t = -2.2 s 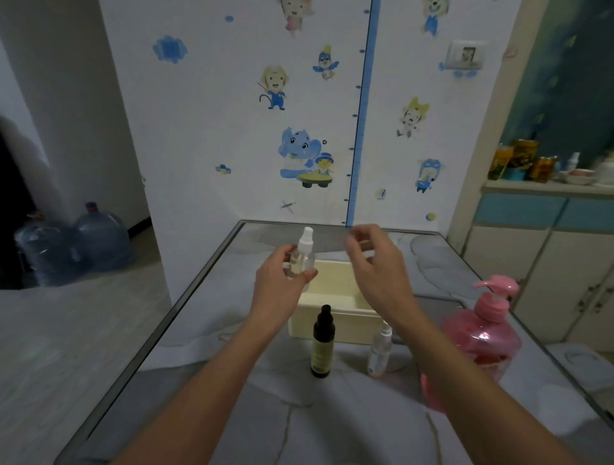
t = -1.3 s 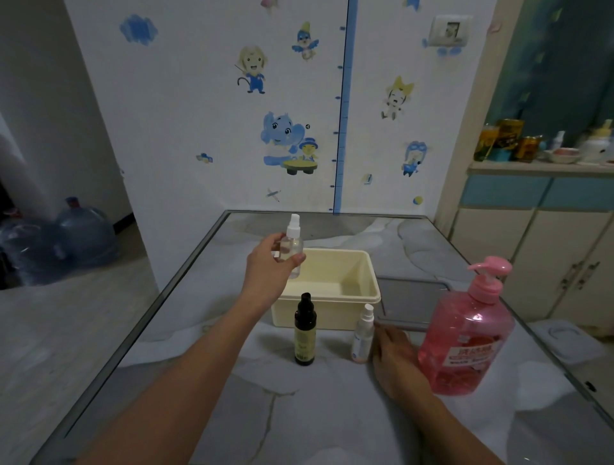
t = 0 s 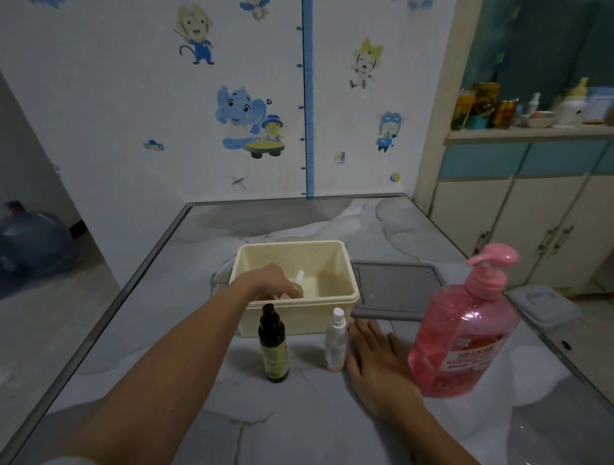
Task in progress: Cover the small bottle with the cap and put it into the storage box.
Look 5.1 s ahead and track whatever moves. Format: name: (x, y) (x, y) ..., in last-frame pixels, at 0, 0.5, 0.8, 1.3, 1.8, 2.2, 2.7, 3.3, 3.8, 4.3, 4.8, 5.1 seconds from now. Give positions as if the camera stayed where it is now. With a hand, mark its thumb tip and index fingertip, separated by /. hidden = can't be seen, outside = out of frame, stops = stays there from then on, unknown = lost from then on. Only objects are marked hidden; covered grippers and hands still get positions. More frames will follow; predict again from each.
small clear spray bottle: (296, 287) (311, 290) (330, 287) stops
dark spray bottle with yellow label: (273, 345) (273, 345) (273, 345) (273, 345) (274, 342) (277, 337) (288, 244) (306, 281) (313, 288) stops
small clear spray bottle with white label: (336, 341) (336, 341) (336, 341) (336, 341) (336, 341) (336, 341) (336, 341) (336, 341) (336, 341) (336, 343) (335, 341) (319, 282)
left hand: (302, 296)/(287, 296) (320, 278)/(302, 289) (307, 268)/(300, 277) (243, 263)/(260, 268) (290, 356)/(281, 316) (295, 353)/(282, 317) (301, 242)/(287, 224) (313, 294)/(299, 281) (318, 266)/(306, 264) (345, 313)/(347, 309) (348, 351)/(340, 320) (331, 292)/(317, 271)

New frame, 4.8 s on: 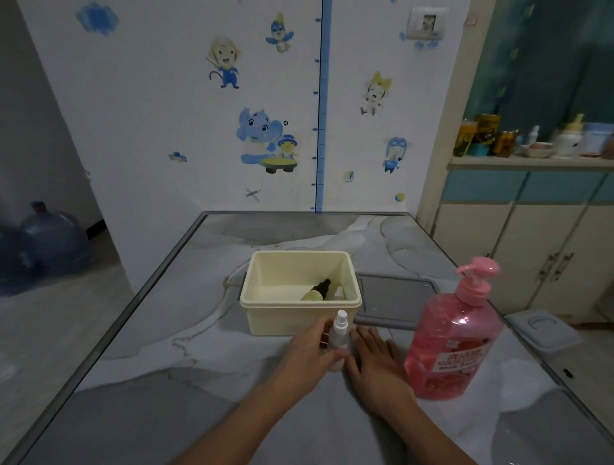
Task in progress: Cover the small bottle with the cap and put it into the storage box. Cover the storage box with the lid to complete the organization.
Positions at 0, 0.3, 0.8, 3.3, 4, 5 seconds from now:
small clear spray bottle with white label: (338, 341) (326, 285) (294, 278) (293, 299) hidden hidden
gray storage box lid: (395, 301) (395, 301) (395, 301) (419, 289) (405, 242) (301, 268)
left hand: (349, 350)/(343, 322) (337, 294)/(325, 275) (299, 287)/(290, 273) (387, 282)/(378, 277) (353, 240)/(359, 243) (250, 267)/(262, 264)
right hand: (349, 351)/(353, 325) (348, 351)/(352, 324) (350, 349)/(352, 323) (470, 301)/(473, 284) (475, 240)/(465, 237) (348, 271)/(340, 268)

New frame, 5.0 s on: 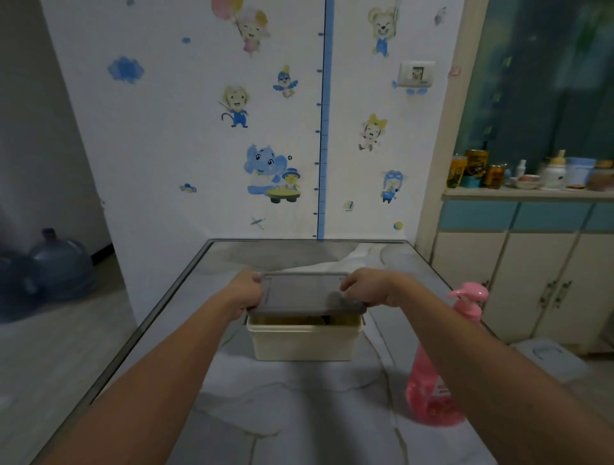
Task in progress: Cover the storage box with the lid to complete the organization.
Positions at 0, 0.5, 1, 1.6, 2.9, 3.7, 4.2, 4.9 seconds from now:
gray storage box lid: (305, 293) (306, 301) (303, 302) (304, 304) (302, 301) (303, 276) stops
cream plastic storage box: (305, 331) (305, 331) (305, 331) (305, 331) (300, 337) (300, 304) stops
left hand: (257, 292)/(267, 290) (266, 290)/(260, 286) (280, 293)/(263, 276) (268, 293)/(251, 296) (302, 329)/(289, 289) (291, 310)/(290, 265) (303, 286)/(286, 255) (299, 270)/(277, 243)
right hand: (349, 296)/(342, 294) (348, 294)/(350, 288) (322, 295)/(337, 280) (337, 295)/(357, 286) (301, 332)/(315, 295) (312, 308)/(312, 270) (302, 299)/(316, 252) (426, 308)/(507, 292)

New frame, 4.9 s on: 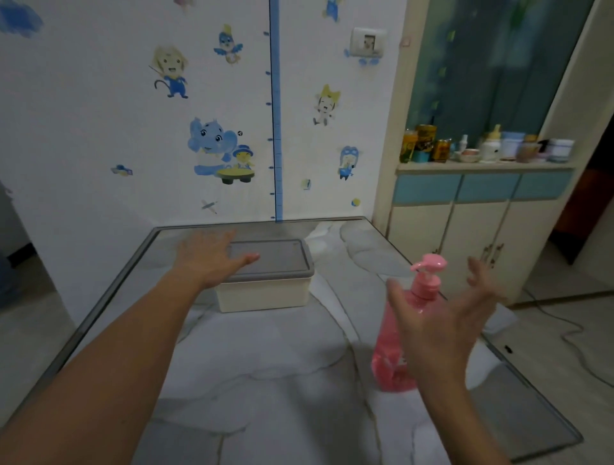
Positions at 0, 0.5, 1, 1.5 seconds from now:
large pink pump bottle: (406, 331) (397, 316) (353, 264) (350, 255)
left hand: (258, 255)/(232, 227) (250, 252)/(224, 225) (240, 252)/(217, 224) (247, 258)/(221, 231)
right hand: (392, 284)/(466, 261) (375, 318)/(427, 283) (336, 270)/(373, 239) (330, 257)/(367, 231)

